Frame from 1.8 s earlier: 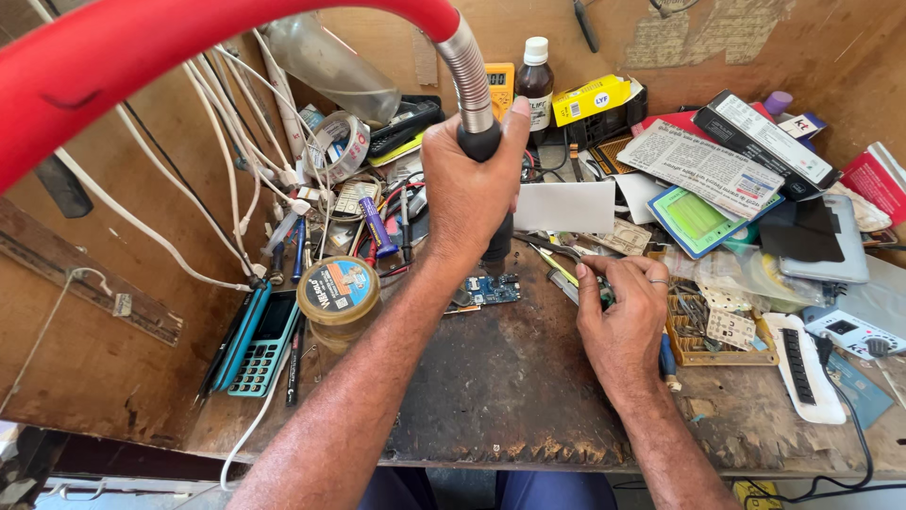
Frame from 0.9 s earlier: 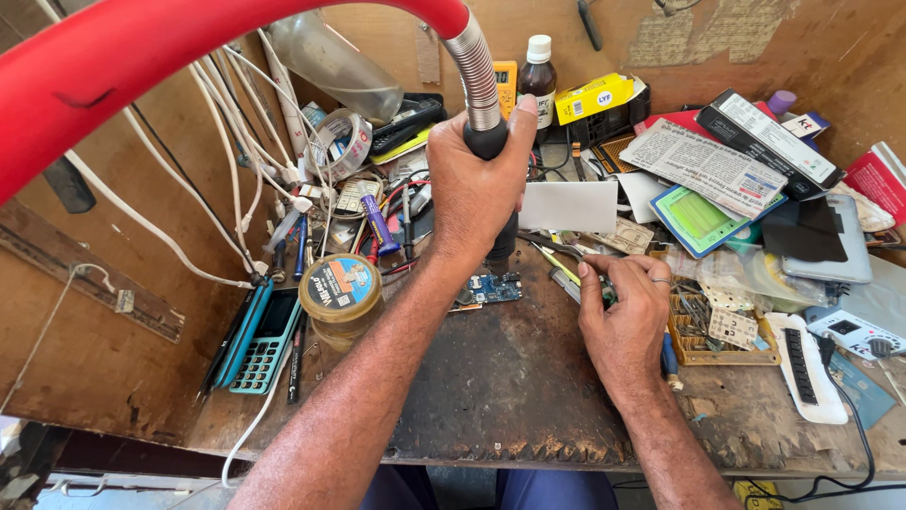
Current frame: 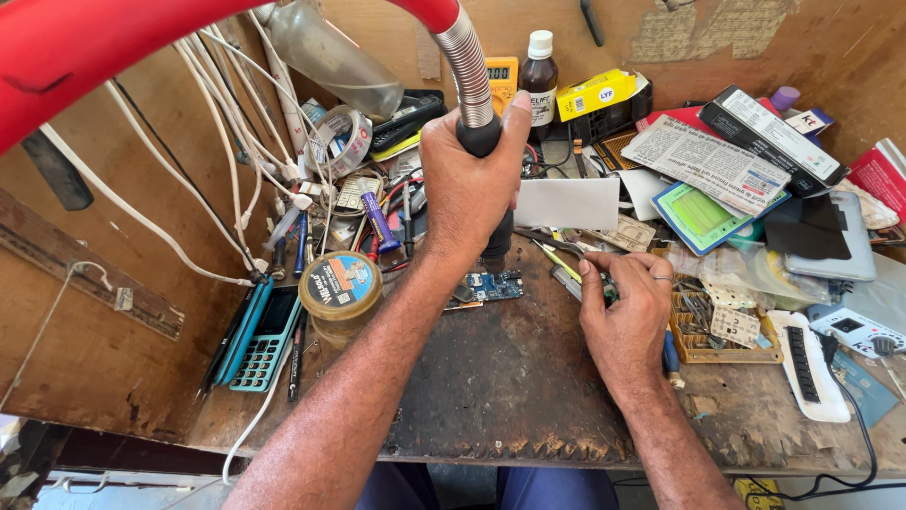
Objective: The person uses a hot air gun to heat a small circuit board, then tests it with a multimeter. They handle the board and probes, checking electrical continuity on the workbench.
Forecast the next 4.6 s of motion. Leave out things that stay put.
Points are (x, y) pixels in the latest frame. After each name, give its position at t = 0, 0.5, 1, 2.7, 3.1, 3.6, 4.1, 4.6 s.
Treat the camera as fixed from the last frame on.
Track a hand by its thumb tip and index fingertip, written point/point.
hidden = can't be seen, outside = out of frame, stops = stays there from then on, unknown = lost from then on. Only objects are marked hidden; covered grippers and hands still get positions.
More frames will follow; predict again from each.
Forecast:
left hand: (527, 98)/(512, 161) (537, 89)/(529, 154) (533, 106)/(523, 169) (540, 107)/(525, 166) stops

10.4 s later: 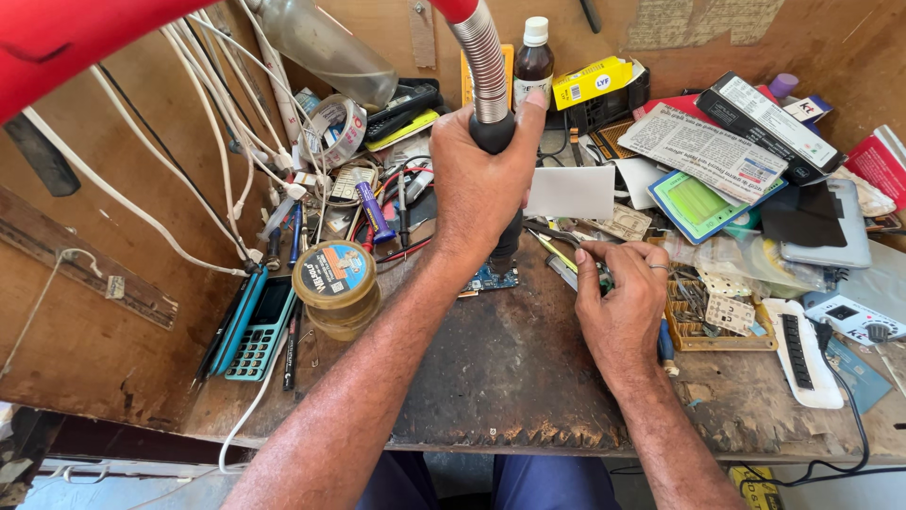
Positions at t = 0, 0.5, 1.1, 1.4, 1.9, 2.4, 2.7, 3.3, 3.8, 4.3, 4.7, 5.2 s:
hot air gun with black handle and red hose: (493, 133) (493, 133) (490, 128) (490, 131) (492, 131) (490, 131) (493, 134) (491, 133) (485, 131) (459, 118) (413, 105) (416, 113)
dark metal tweezers: (562, 237) (562, 237) (561, 237) (562, 236) (561, 237) (560, 238) (561, 237) (561, 238) (561, 237) (556, 236) (542, 230) (540, 226)
left hand: (540, 96)/(527, 157) (541, 95)/(527, 157) (538, 90)/(528, 152) (540, 93)/(526, 154) (539, 93)/(525, 154) (537, 94)/(524, 153) (540, 96)/(527, 159) (540, 93)/(526, 157) (535, 92)/(522, 154) (510, 72)/(505, 137) (460, 36)/(453, 109) (460, 44)/(457, 106)

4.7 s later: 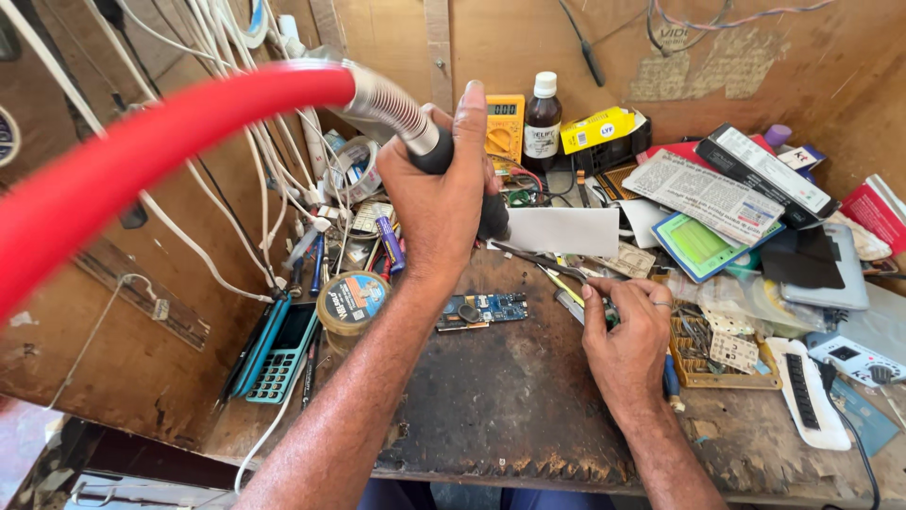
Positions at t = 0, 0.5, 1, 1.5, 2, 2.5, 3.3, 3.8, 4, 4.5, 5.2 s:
hot air gun with black handle and red hose: (435, 153) (437, 160) (440, 168) (437, 170) (478, 174) (487, 173) (489, 171) (491, 171) (490, 174) (494, 174) (495, 165)
left hand: (477, 96)/(470, 157) (477, 103)/(473, 154) (480, 112)/(476, 164) (483, 114)/(471, 178) (525, 131)/(513, 188) (533, 135)/(523, 184) (533, 135)/(525, 184) (535, 135)/(525, 185) (532, 138)/(523, 187) (536, 138)/(529, 183) (539, 130)/(526, 183)

